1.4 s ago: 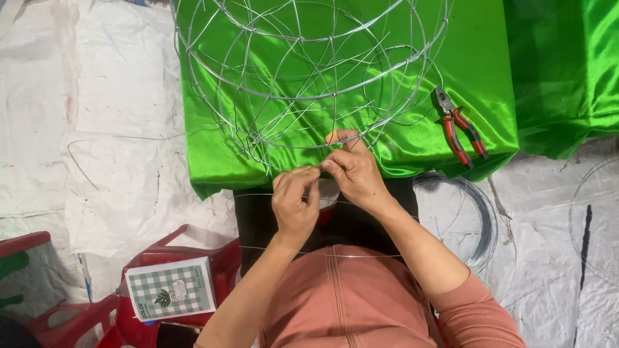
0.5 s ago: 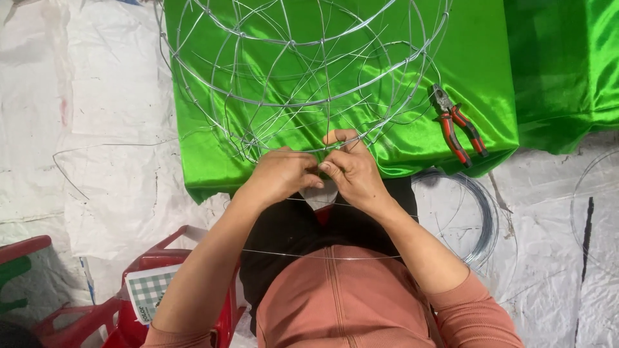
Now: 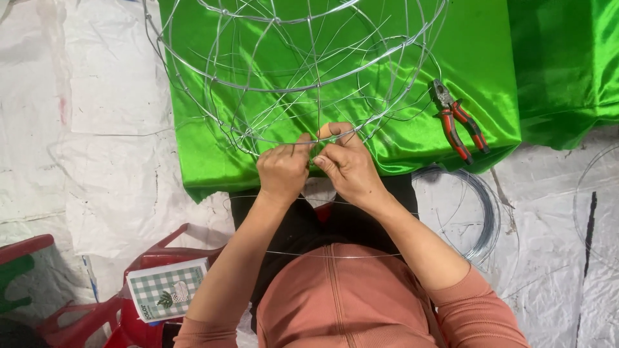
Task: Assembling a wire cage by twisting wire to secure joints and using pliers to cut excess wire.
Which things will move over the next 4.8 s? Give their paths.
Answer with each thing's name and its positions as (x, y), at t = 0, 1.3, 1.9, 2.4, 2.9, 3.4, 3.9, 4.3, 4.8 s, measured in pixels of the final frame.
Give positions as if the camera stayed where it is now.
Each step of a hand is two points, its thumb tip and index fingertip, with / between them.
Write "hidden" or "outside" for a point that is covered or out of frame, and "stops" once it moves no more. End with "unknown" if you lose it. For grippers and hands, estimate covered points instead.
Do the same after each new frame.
round silver wire cage: (298, 58) (286, 49) (292, 30) (290, 23) (297, 26) (300, 37) (297, 28) (300, 34) (298, 28)
left hand: (309, 143)/(305, 137) (324, 152)/(331, 162) (293, 79)/(313, 99) (306, 108)/(311, 67) (332, 99)/(344, 96) (337, 109)/(346, 126) (320, 110)/(338, 103) (301, 139)/(330, 111) (317, 150)/(319, 139)
right hand: (316, 156)/(320, 166) (329, 161)/(316, 159) (328, 153)/(317, 151) (306, 132)/(294, 127) (313, 137)/(319, 160) (320, 141)/(308, 162) (338, 141)/(340, 135) (321, 133)/(328, 133) (325, 113)/(326, 122)

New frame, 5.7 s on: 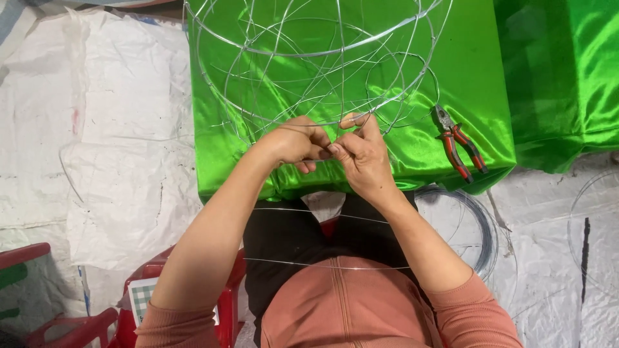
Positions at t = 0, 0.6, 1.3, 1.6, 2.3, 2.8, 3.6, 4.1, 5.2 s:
round silver wire cage: (314, 63) (324, 64) (319, 60) (317, 57) (319, 56) (335, 54) (336, 31) (329, 40) (325, 44)
red and black pliers: (455, 137) (455, 137) (455, 137) (455, 137) (455, 137) (450, 137) (352, 140) (343, 139) (340, 139)
left hand: (326, 156)/(332, 153) (327, 160)/(327, 148) (321, 152)/(319, 133) (323, 154)/(320, 135) (322, 150)/(321, 147) (363, 161)/(367, 124) (355, 70)/(356, 74) (348, 98)/(362, 76) (326, 112)/(356, 75)
right hand: (332, 142)/(337, 151) (341, 147)/(351, 120) (343, 162)/(349, 155) (327, 140)/(337, 148) (418, 130)/(422, 127) (443, 155)/(456, 150) (336, 180)/(331, 159) (324, 163)/(321, 145) (319, 154)/(323, 137)

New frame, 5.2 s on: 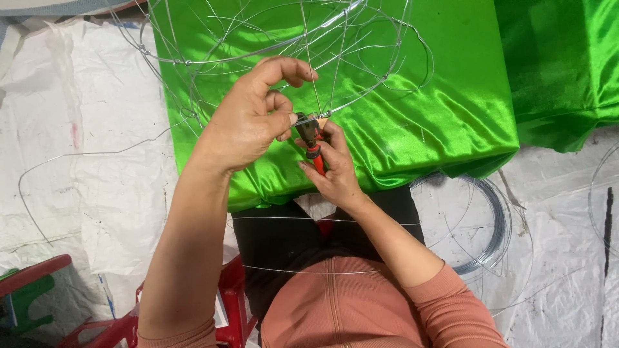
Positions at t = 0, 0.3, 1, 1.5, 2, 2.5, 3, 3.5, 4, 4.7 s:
round silver wire cage: (276, 48) (271, 54) (274, 55) (269, 58) (273, 60) (258, 56) (267, 53) (264, 51) (259, 40) (276, 46)
red and black pliers: (313, 146) (315, 145) (319, 152) (315, 153) (321, 168) (335, 193) (306, 153) (305, 154) (307, 157) (342, 190)
left hand: (290, 122)/(316, 78) (292, 130)/(314, 79) (305, 126)/(315, 99) (290, 135)/(307, 103) (321, 145)/(322, 124) (296, 101)/(308, 96) (271, 130)/(298, 91) (270, 147)/(291, 114) (280, 147)/(299, 111) (321, 156)/(316, 169)
right hand: (298, 160)/(298, 142) (300, 162)/(301, 151) (304, 169)/(300, 153) (303, 165)/(301, 153) (320, 177)/(320, 175) (332, 214)/(324, 199) (299, 170)/(292, 157) (298, 168)/(294, 159) (298, 166)/(302, 163) (357, 211)/(358, 204)

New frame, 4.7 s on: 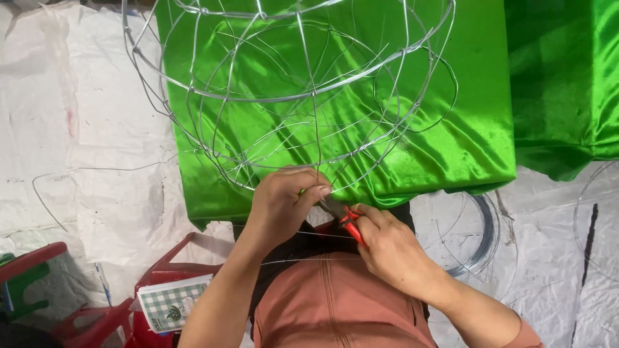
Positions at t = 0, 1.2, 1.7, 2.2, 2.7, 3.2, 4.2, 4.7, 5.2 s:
round silver wire cage: (290, 77) (290, 83) (283, 88) (279, 74) (275, 68) (279, 74) (286, 75) (284, 83) (288, 78)
red and black pliers: (345, 217) (334, 242) (420, 196) (340, 206) (322, 199) (340, 208) (355, 246) (359, 225) (351, 223)
left hand: (328, 187)/(323, 198) (315, 192)/(316, 195) (314, 188)/(325, 184) (306, 175)/(320, 163) (302, 169)/(319, 159) (323, 191)/(333, 172) (330, 189)/(335, 193) (323, 176)/(338, 184) (322, 170)/(339, 172)
right hand: (358, 233)/(358, 227) (338, 285)/(319, 256) (418, 226)/(418, 203) (338, 224)/(339, 208) (313, 217)/(315, 198) (341, 229)/(341, 219) (359, 282)/(341, 260) (363, 248)/(355, 230) (357, 240)/(346, 226)

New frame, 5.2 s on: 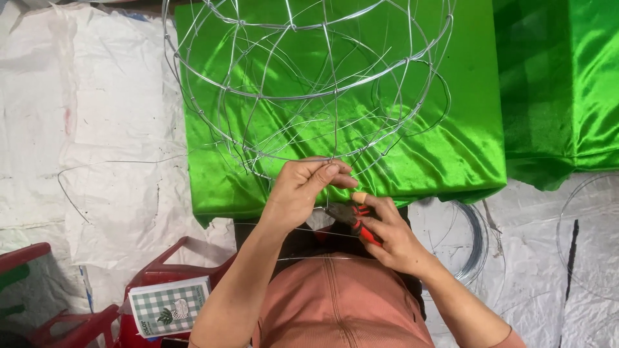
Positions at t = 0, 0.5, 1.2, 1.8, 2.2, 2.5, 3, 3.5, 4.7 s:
round silver wire cage: (308, 77) (311, 80) (318, 87) (315, 100) (314, 116) (312, 121) (310, 124) (302, 130) (299, 133)
red and black pliers: (356, 220) (354, 223) (349, 231) (323, 251) (313, 248) (329, 239) (344, 236) (343, 265) (333, 252)
left hand: (335, 164)/(350, 167) (333, 170)/(348, 173) (300, 226)/(301, 206) (285, 232)/(299, 227) (281, 232)/(295, 242) (287, 222)/(291, 208) (316, 207)/(324, 215) (312, 194)/(326, 201) (303, 200)/(316, 206)
right hand: (361, 238)/(351, 223) (365, 248)/(347, 244) (360, 266)/(342, 265) (330, 289)/(309, 282) (320, 275)/(307, 270) (344, 266)/(333, 258) (364, 256)/(357, 243) (352, 309)/(326, 282) (351, 290)/(335, 280)

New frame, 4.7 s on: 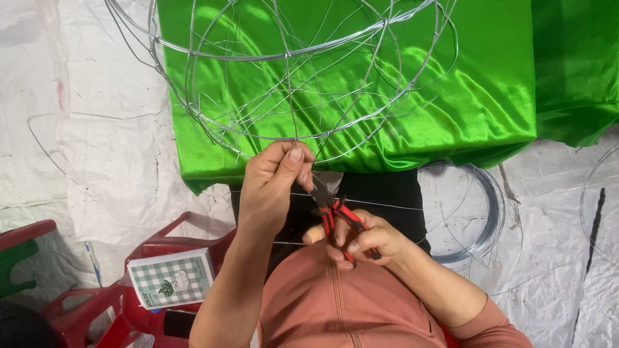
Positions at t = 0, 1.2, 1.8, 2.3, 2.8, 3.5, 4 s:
round silver wire cage: (290, 66) (301, 37) (308, 31) (301, 49) (311, 64) (316, 73) (313, 74)
red and black pliers: (335, 213) (388, 192) (412, 174) (407, 208) (401, 221) (403, 214) (409, 209)
left hand: (297, 149)/(313, 157) (375, 169)/(355, 164) (391, 163)/(378, 158) (368, 173)/(360, 178) (370, 187)/(379, 187) (380, 181)/(380, 183) (384, 188)/(384, 188)
right hand: (355, 253)/(338, 242) (372, 222)/(364, 225) (415, 170)/(412, 161) (388, 237)/(376, 215) (387, 265)/(375, 228) (390, 252)/(382, 233) (409, 237)/(406, 220)

